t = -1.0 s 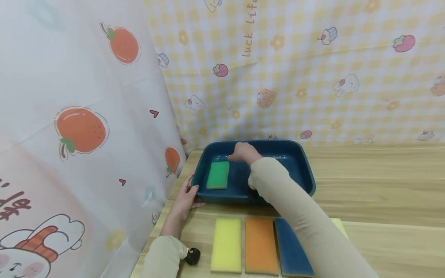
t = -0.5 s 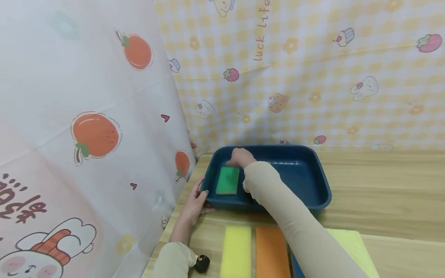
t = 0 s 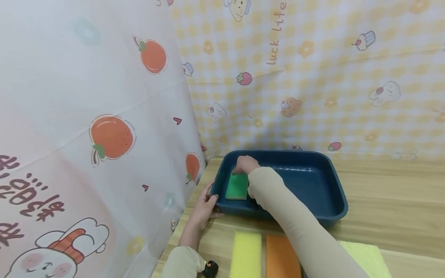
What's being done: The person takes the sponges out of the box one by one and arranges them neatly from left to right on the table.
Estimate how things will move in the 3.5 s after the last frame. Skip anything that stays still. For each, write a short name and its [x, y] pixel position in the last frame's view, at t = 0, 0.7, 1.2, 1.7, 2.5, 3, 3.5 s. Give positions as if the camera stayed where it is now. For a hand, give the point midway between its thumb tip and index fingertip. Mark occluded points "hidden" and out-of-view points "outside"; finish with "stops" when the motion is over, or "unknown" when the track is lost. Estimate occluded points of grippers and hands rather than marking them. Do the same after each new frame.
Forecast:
green sponge: [238, 186] [235, 188] hidden hidden [300, 187] [356, 219] [428, 277]

